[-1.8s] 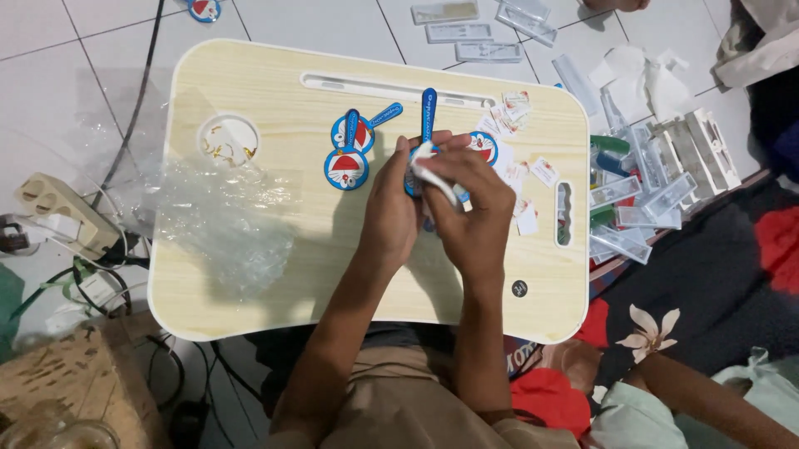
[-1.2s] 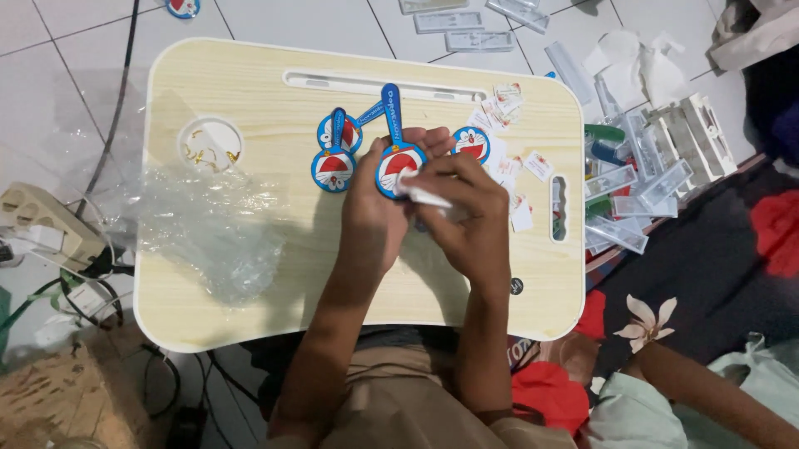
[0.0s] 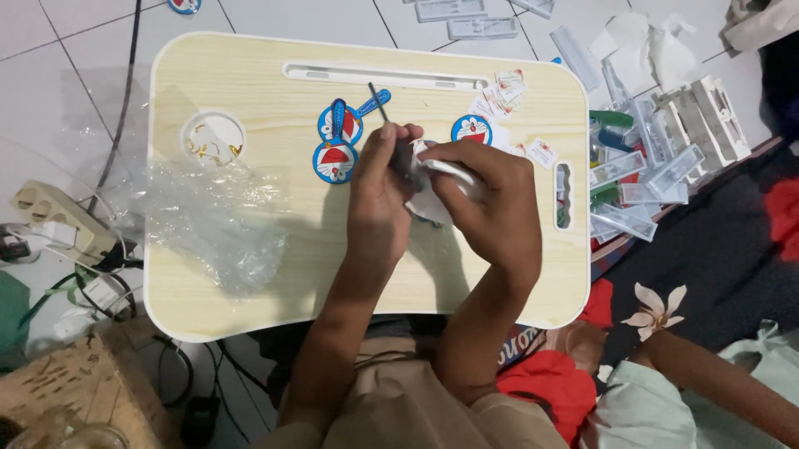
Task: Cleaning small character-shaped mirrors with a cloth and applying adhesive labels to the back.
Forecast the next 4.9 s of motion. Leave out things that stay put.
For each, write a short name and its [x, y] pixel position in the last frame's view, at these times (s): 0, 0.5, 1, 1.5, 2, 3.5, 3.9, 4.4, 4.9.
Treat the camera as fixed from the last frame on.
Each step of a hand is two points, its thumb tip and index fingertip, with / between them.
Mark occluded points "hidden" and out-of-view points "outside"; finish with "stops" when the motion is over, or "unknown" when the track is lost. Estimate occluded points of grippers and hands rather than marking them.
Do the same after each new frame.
blue Doraemon hand mirror: [401, 152] [379, 129] [380, 151] [384, 150] [388, 155] [392, 154] [390, 156] [404, 173] [397, 145]
folded white cleaning cloth: [444, 172] [407, 161] [416, 166] [412, 186] [436, 164] [409, 192] [404, 185] [421, 196] [396, 183]
left hand: [382, 134]/[403, 137] [377, 130]/[404, 101] [356, 133]/[393, 94] [358, 132]/[399, 90] [358, 131]/[404, 100] [362, 136]/[414, 90] [363, 136]/[411, 96] [415, 174]/[385, 122] [349, 159]/[375, 124]
right hand: [444, 176]/[424, 158] [400, 183]/[392, 162] [405, 190]/[396, 162] [408, 201]/[399, 171] [422, 175]/[421, 148] [395, 198]/[383, 179] [392, 205]/[380, 183] [398, 207]/[392, 187] [378, 180]/[369, 167]

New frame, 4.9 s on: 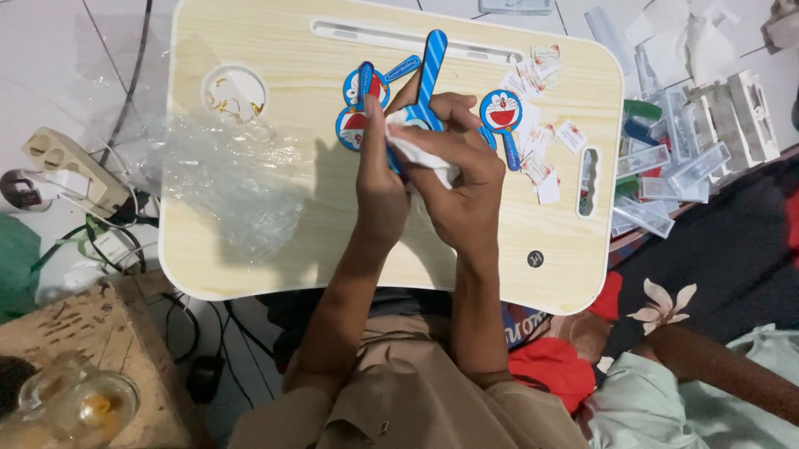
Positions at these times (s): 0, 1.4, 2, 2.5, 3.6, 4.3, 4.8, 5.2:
blue Doraemon hand mirror: [418, 116] [416, 123] [410, 133] [429, 128] [414, 104] [418, 110] [390, 99] [389, 101]
folded white cleaning cloth: [419, 151] [414, 161] [405, 170] [425, 161] [448, 141] [473, 138] [436, 145] [436, 154]
left hand: [369, 127]/[396, 93] [346, 144]/[422, 64] [322, 141]/[435, 76] [372, 118]/[428, 109] [372, 105]/[427, 61] [381, 105]/[427, 64] [355, 106]/[392, 51] [349, 105]/[390, 54]
right hand: [400, 148]/[394, 132] [406, 177]/[394, 151] [403, 168]/[382, 168] [422, 157]/[411, 178] [439, 138]/[425, 134] [449, 137]/[453, 109] [419, 156]/[408, 125] [414, 159]/[401, 139]

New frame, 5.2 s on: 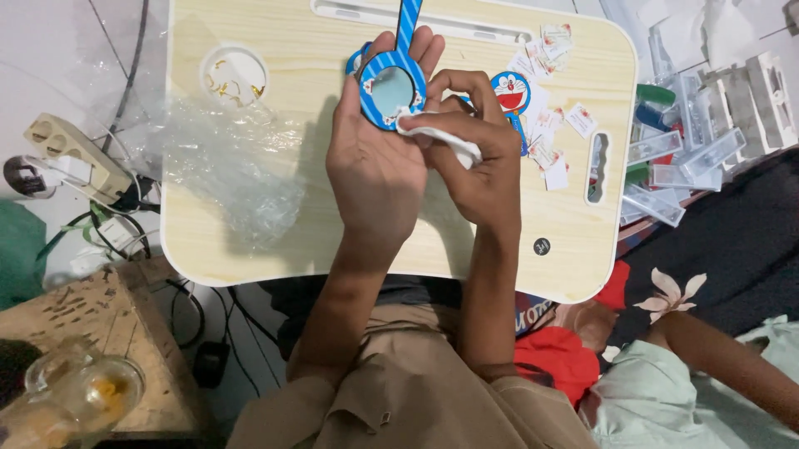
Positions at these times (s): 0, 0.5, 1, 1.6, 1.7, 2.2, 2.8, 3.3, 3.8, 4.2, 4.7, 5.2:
blue Doraemon hand mirror: [393, 82] [396, 83] [411, 125] [417, 129] [419, 131] [418, 130] [416, 129] [419, 138] [406, 115] [464, 173] [552, 193] [539, 187]
folded white cleaning cloth: [442, 138] [435, 148] [497, 103] [472, 116] [480, 112] [475, 121] [449, 146] [500, 108] [543, 125] [547, 152] [613, 238] [607, 232]
clear plastic sleeve: hidden hidden hidden hidden hidden hidden hidden hidden hidden [430, 116] [430, 116] [453, 107]
left hand: [351, 87]/[394, 32] [362, 85]/[404, 40] [426, 114]/[448, 75] [423, 108]/[457, 70] [405, 89]/[468, 68] [416, 97]/[466, 70] [422, 114]/[450, 79] [412, 100]/[472, 84] [379, 82]/[443, 46] [497, 170]/[494, 172] [451, 213]/[407, 205] [444, 195]/[432, 188]
right hand: [418, 144]/[406, 122] [417, 154]/[403, 132] [472, 104]/[473, 80] [457, 131]/[456, 96] [459, 127]/[458, 98] [461, 130]/[460, 101] [438, 156]/[436, 119] [479, 121]/[480, 93] [529, 121]/[518, 114] [513, 131]/[506, 141] [584, 208]/[591, 197] [571, 203]/[584, 191]

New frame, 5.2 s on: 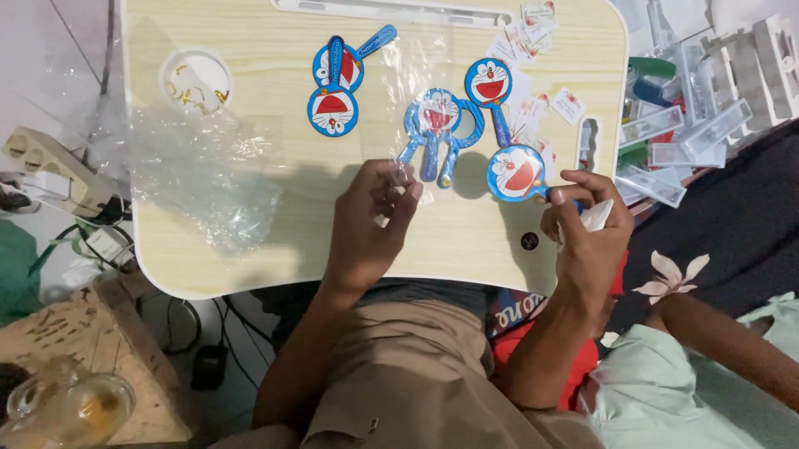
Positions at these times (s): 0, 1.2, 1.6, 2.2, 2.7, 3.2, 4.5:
blue Doraemon hand mirror: [522, 175] [473, 97] [472, 94] [479, 93] [489, 82] [484, 88] [465, 82]
folded white cleaning cloth: [593, 217] [590, 141] [588, 144] [592, 150] [600, 146] [596, 149] [578, 139]
clear plastic sleeve: [416, 97] [311, 22] [319, 18] [334, 21] [350, 17] [338, 20] [328, 39]
left hand: [420, 188]/[410, 182] [382, 65]/[395, 58] [386, 69]/[398, 61] [394, 74]/[405, 70] [401, 77]/[417, 74] [409, 80]/[417, 72] [455, 111]/[464, 95]
right hand: [555, 189]/[568, 176] [534, 99]/[583, 97] [532, 97]/[579, 103] [539, 97]/[585, 110] [553, 90]/[595, 106] [545, 95]/[591, 108] [528, 90]/[573, 99]

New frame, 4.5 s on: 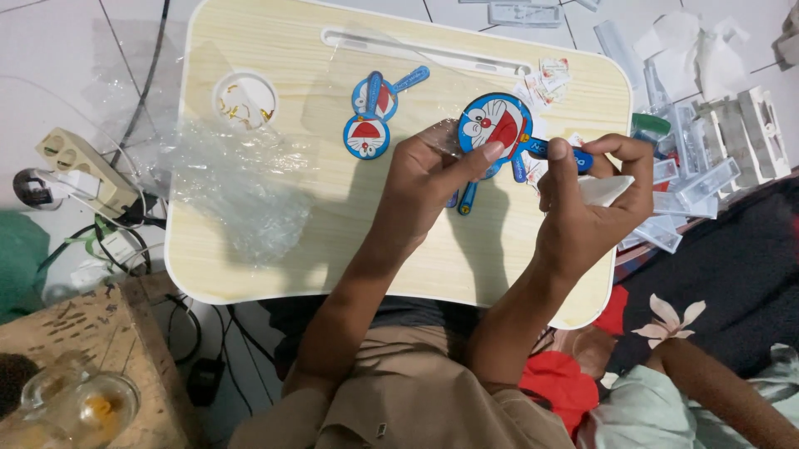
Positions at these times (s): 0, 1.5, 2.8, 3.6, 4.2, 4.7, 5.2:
blue Doraemon hand mirror: [502, 131] [474, 123] [467, 108] [461, 129] [463, 130] [468, 134] [471, 137]
folded white cleaning cloth: [603, 191] [599, 190] [590, 184] [589, 193] [586, 196] [574, 204] [575, 207]
clear plastic sleeve: [393, 90] [407, 85] [431, 88] [445, 115] [447, 117] [456, 121] [461, 124]
left hand: [493, 157]/[501, 143] [472, 128]/[477, 137] [477, 140]/[476, 117] [434, 119]/[450, 107] [441, 121]/[457, 107] [448, 125]/[467, 114] [455, 127]/[473, 116]
right hand: [558, 142]/[600, 154] [573, 143]/[569, 152] [553, 144]/[557, 147] [551, 167]/[548, 155] [546, 180]/[551, 134] [545, 193]/[534, 163] [546, 197]/[537, 166]

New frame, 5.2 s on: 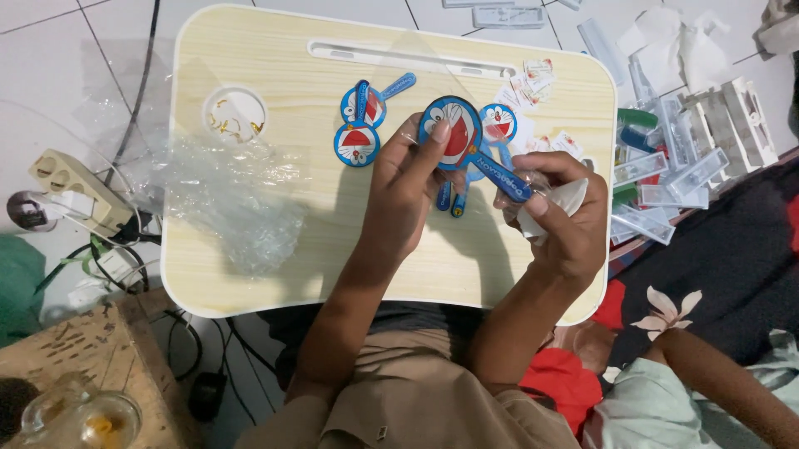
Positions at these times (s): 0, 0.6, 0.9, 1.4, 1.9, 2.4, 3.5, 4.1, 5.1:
blue Doraemon hand mirror: [457, 137] [450, 134] [450, 136] [452, 133] [459, 112] [449, 113] [419, 105] [470, 182] [454, 186]
folded white cleaning cloth: [562, 202] [556, 210] [558, 208] [559, 208] [546, 202] [558, 193] [584, 181] [568, 178] [537, 181]
clear plastic sleeve: [446, 125] [439, 122] [445, 126] [449, 124] [469, 133] [478, 139] [498, 105] [530, 135] [491, 132]
left hand: [439, 128]/[458, 117] [437, 126]/[450, 119] [438, 126]/[450, 119] [440, 125]/[451, 121] [471, 140]/[474, 147] [418, 116]/[442, 122] [419, 124]/[414, 98] [469, 160]/[468, 127] [471, 154]/[491, 142]
right hand: [533, 193]/[523, 163] [519, 199]/[512, 168] [521, 196]/[517, 165] [515, 197]/[518, 164] [495, 195]/[504, 175] [508, 177]/[517, 186] [644, 152]/[566, 126] [521, 151]/[527, 164] [484, 158]/[487, 158]

